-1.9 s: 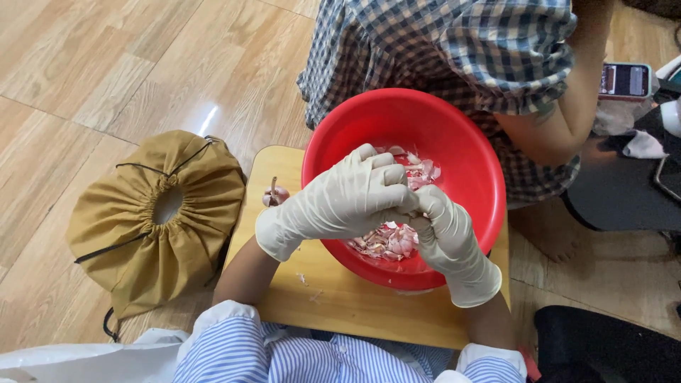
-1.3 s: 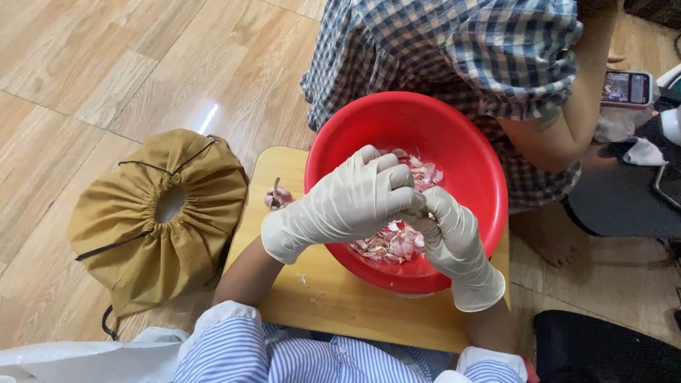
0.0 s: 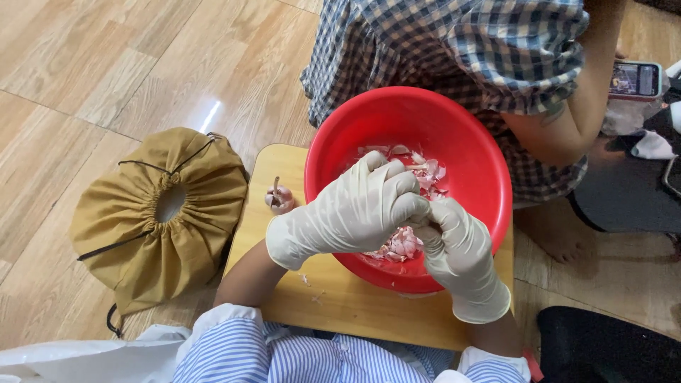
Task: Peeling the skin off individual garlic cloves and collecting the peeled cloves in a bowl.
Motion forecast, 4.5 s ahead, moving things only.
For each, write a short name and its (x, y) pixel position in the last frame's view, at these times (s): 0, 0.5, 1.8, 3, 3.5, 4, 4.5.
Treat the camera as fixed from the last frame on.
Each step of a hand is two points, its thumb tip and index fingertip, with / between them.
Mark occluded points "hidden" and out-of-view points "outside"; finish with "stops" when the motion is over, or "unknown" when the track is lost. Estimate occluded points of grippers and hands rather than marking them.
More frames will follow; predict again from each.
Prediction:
left hand: (426, 211)/(414, 201) (431, 220)/(426, 205) (423, 219)/(409, 219) (425, 208)/(426, 211) (438, 218)/(428, 211) (443, 231)/(426, 213) (441, 235)/(429, 228)
right hand: (417, 232)/(412, 209) (427, 237)/(420, 209) (420, 244)/(415, 230) (429, 240)/(423, 224) (431, 238)/(425, 219) (433, 236)/(427, 218) (441, 230)/(435, 213)

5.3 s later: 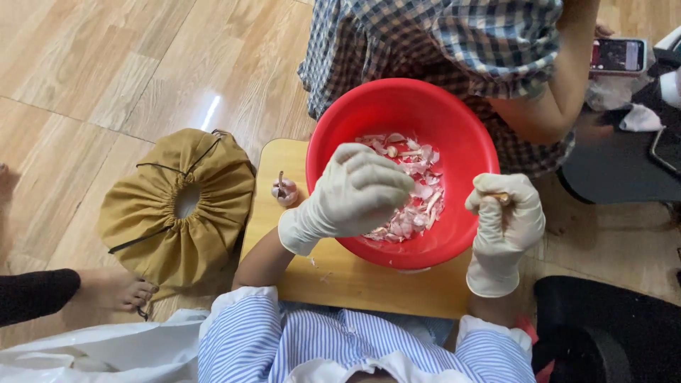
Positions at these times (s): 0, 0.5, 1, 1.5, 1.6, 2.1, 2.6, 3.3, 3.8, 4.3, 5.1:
garlic clove: (502, 198) (451, 203) (425, 205) hidden hidden hidden hidden (424, 199) (418, 196) (420, 195) (426, 195)
left hand: (407, 192)/(395, 200) (416, 208)/(410, 185) (415, 211)/(409, 204) (422, 203)/(414, 197) (422, 200)/(414, 195) (417, 203)/(414, 201) (411, 188)/(404, 196) (423, 198)/(402, 201) (416, 203)/(403, 198) (420, 215)/(396, 210) (428, 202)/(420, 187)
right hand: (484, 195)/(482, 182) (438, 204)/(436, 192) (414, 203)/(412, 182) (410, 200)/(406, 176) (406, 200)/(403, 176) (422, 194)/(412, 186) (420, 190)/(420, 176) (428, 200)/(439, 172) (425, 199)/(438, 174) (428, 201)/(440, 179) (431, 196)/(439, 174)

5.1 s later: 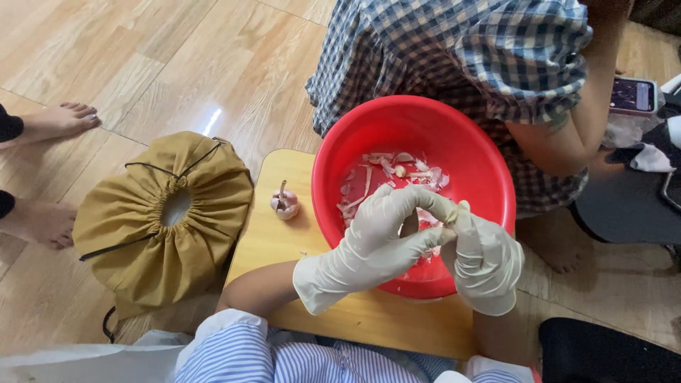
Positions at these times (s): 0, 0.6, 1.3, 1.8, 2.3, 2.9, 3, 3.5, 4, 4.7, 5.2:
garlic clove: (449, 227) (460, 225) (458, 239) hidden hidden hidden hidden (436, 237) (445, 245) (451, 240) (452, 246)
left hand: (452, 237)/(445, 219) (463, 228)/(456, 216) (448, 237)/(416, 234) (447, 241)/(411, 239) (452, 243)/(434, 236) (455, 248)/(425, 246) (450, 246)/(423, 248) (449, 240)/(406, 237) (449, 242)/(412, 241) (444, 247)/(435, 217) (451, 238)/(412, 236)
right hand: (452, 227)/(463, 204) (450, 226)/(463, 199) (454, 239)/(462, 224) (447, 240)/(449, 234) (452, 235)/(452, 235) (433, 242)/(445, 238) (431, 243)/(442, 242) (432, 240)/(444, 236) (429, 244)/(449, 259) (449, 232)/(461, 258) (447, 233)/(453, 253)

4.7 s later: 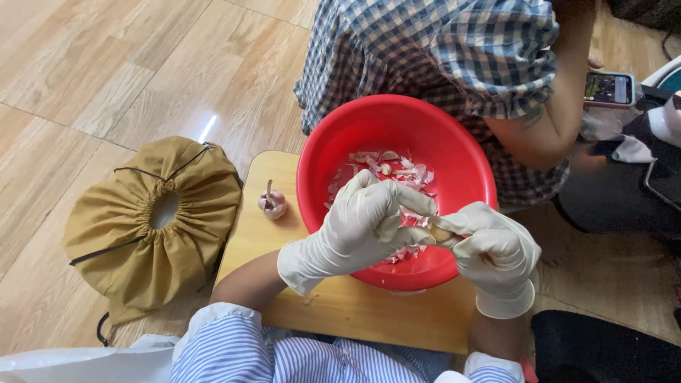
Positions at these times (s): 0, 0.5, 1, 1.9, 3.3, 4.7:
garlic clove: (439, 232) (440, 237) (433, 239) (440, 231) (461, 212) (438, 226)
left hand: (432, 238)/(422, 209) (438, 229)/(400, 228) (433, 232)/(405, 238) (424, 214)/(387, 240) (423, 225)/(414, 237) (441, 219)/(414, 221)
right hand: (438, 224)/(450, 250) (435, 225)/(442, 245) (430, 228)/(433, 252) (425, 243)/(449, 256) (461, 203)/(486, 198) (445, 210)/(433, 216)

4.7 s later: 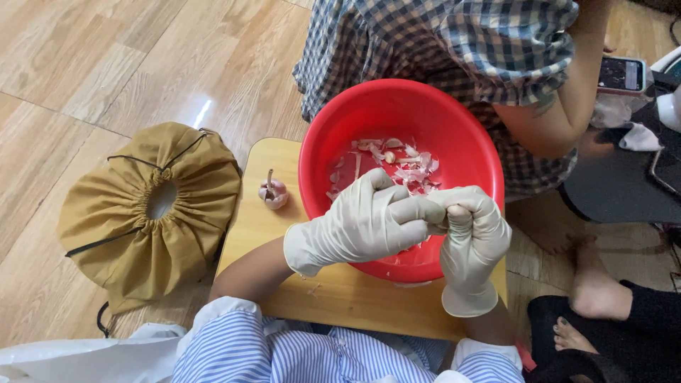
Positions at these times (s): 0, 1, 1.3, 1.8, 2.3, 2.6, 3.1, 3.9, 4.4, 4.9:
garlic clove: (444, 222) (453, 242) (452, 240) (455, 240) (458, 237) (459, 234) (456, 207) (446, 235) (442, 237) (448, 240)
left hand: (448, 215)/(419, 218) (455, 233)/(431, 239) (453, 238)/(419, 237) (454, 226)/(421, 236) (455, 218)/(438, 232) (458, 226)/(432, 238) (449, 207)/(411, 218) (453, 252)/(433, 243) (452, 241)/(428, 246) (449, 240)/(427, 250)
right hand: (451, 205)/(438, 211) (478, 254)/(456, 250) (481, 256)/(455, 242) (481, 249)/(449, 236) (488, 244)/(452, 235) (489, 235)/(458, 229) (474, 208)/(474, 198) (456, 234)/(452, 219) (449, 234)/(443, 215) (438, 243)/(452, 226)

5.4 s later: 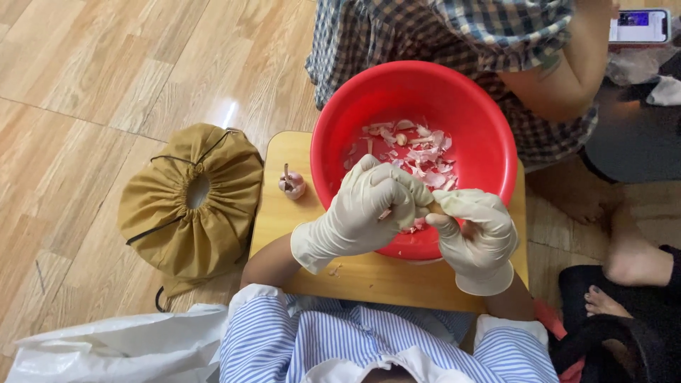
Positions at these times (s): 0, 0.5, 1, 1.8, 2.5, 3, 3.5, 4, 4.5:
garlic clove: (435, 207) (425, 208) (429, 205) (438, 204) (428, 196) (445, 192) (479, 180) (437, 192) (435, 195)
left hand: (421, 195)/(404, 214) (423, 193)/(404, 212) (419, 181)/(396, 204) (420, 195)/(396, 212) (412, 203)/(403, 219) (411, 204)/(410, 220) (425, 196)/(421, 207) (429, 200)/(428, 180) (413, 193)/(416, 185)
right hand: (421, 216)/(444, 205) (416, 222)/(425, 214) (424, 213)/(425, 207) (426, 218)/(449, 216) (423, 205)/(446, 201) (438, 187)/(464, 199) (471, 182)/(499, 199) (417, 193)/(454, 222) (422, 192)/(442, 225)

